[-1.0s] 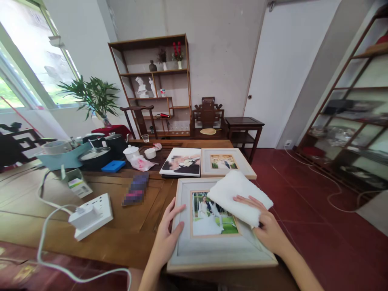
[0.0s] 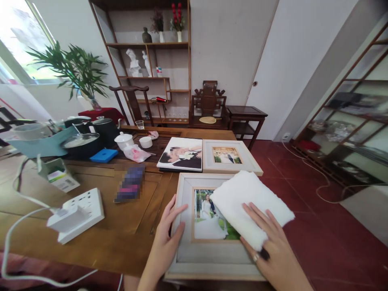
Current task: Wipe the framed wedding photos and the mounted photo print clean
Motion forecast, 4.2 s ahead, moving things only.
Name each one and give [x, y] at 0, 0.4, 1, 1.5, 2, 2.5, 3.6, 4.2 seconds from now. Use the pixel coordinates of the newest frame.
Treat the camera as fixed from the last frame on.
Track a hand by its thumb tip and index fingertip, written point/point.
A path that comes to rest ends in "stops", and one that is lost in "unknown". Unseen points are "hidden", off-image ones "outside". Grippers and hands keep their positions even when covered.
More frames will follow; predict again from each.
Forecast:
white folded cloth: [250, 206] [250, 205] [251, 207] [250, 208] [249, 206] [235, 172] [259, 193] [247, 184]
left hand: [183, 221]/[187, 206] [183, 220]/[186, 206] [183, 205]/[188, 189] [184, 195]/[188, 185] [184, 195]/[189, 187] [186, 200]/[194, 193] [193, 210]/[197, 195] [190, 205]/[195, 193]
right hand: [247, 237]/[238, 217] [247, 236]/[238, 227] [238, 252]/[253, 248] [235, 249]/[245, 243] [236, 236]/[239, 233] [249, 181]/[247, 176] [247, 201]/[246, 200] [249, 198]/[241, 197]

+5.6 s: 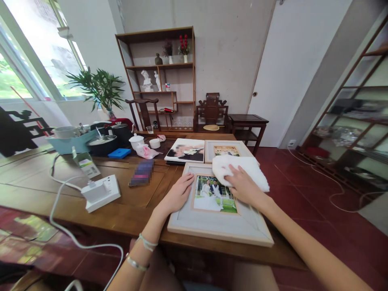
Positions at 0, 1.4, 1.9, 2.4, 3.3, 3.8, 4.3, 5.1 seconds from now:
white folded cloth: [240, 172] [235, 195] [233, 180] [212, 166] [247, 194] [246, 191] [233, 188] [236, 196]
right hand: [234, 185]/[223, 181] [231, 218]/[217, 215] [222, 192]/[210, 183] [214, 180]/[205, 182] [240, 214]/[225, 204] [241, 212]/[222, 207] [230, 209]/[214, 200] [233, 216]/[217, 206]

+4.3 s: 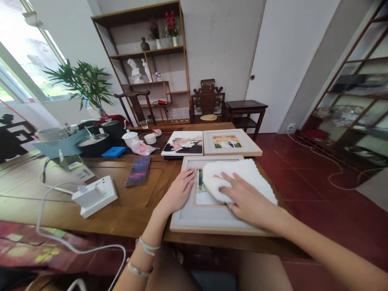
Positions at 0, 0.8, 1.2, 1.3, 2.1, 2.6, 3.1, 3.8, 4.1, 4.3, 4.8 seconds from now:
white folded cloth: [236, 180] [241, 189] [220, 176] [219, 182] [259, 177] [243, 160] [256, 198] [252, 180] [260, 210] [246, 177] [246, 177]
right hand: [235, 203]/[217, 194] [239, 211]/[220, 201] [219, 197]/[200, 193] [216, 208]/[199, 205] [277, 196]/[259, 198] [244, 177]/[230, 175] [261, 221]/[240, 219] [247, 199]/[232, 197] [256, 240]/[229, 229] [244, 197]/[226, 188] [245, 197]/[227, 194]

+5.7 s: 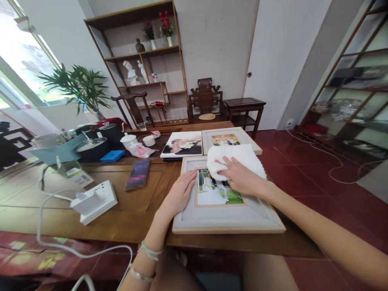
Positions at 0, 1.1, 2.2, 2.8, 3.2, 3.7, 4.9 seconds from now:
white folded cloth: [235, 162] [264, 202] [215, 157] [248, 163] [258, 215] [239, 158] [239, 171]
right hand: [234, 179]/[216, 175] [257, 232]/[240, 230] [224, 170]/[210, 171] [251, 182]/[235, 179] [247, 253]/[230, 241] [227, 171]/[218, 164] [228, 187]/[215, 181]

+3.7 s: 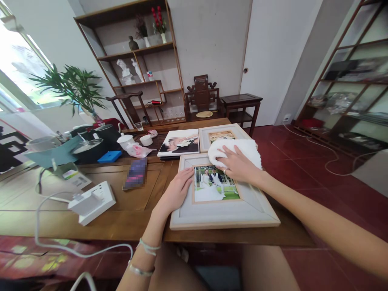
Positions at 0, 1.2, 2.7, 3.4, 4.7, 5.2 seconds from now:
white folded cloth: [235, 154] [236, 167] [266, 190] [246, 159] [239, 153] [261, 217]
right hand: [224, 168]/[215, 161] [225, 183]/[213, 177] [261, 215]/[242, 210] [237, 173]/[228, 168] [232, 166]/[221, 163] [243, 251]/[224, 238]

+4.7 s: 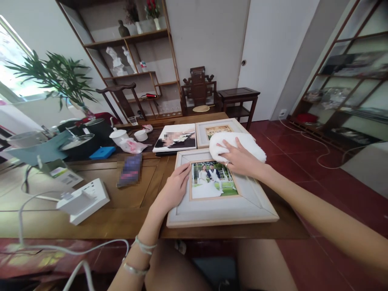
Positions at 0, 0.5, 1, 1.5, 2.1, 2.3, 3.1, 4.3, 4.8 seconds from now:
white folded cloth: [236, 148] [258, 212] [229, 151] [249, 217] [218, 146] [223, 157] [225, 154] [251, 171] [199, 151]
right hand: [229, 161]/[218, 158] [240, 247]/[221, 234] [222, 166]/[209, 160] [234, 256]/[218, 245] [223, 164]/[205, 160] [218, 173]/[208, 172] [217, 172]/[202, 161] [258, 178]/[251, 179] [203, 162]/[191, 165]

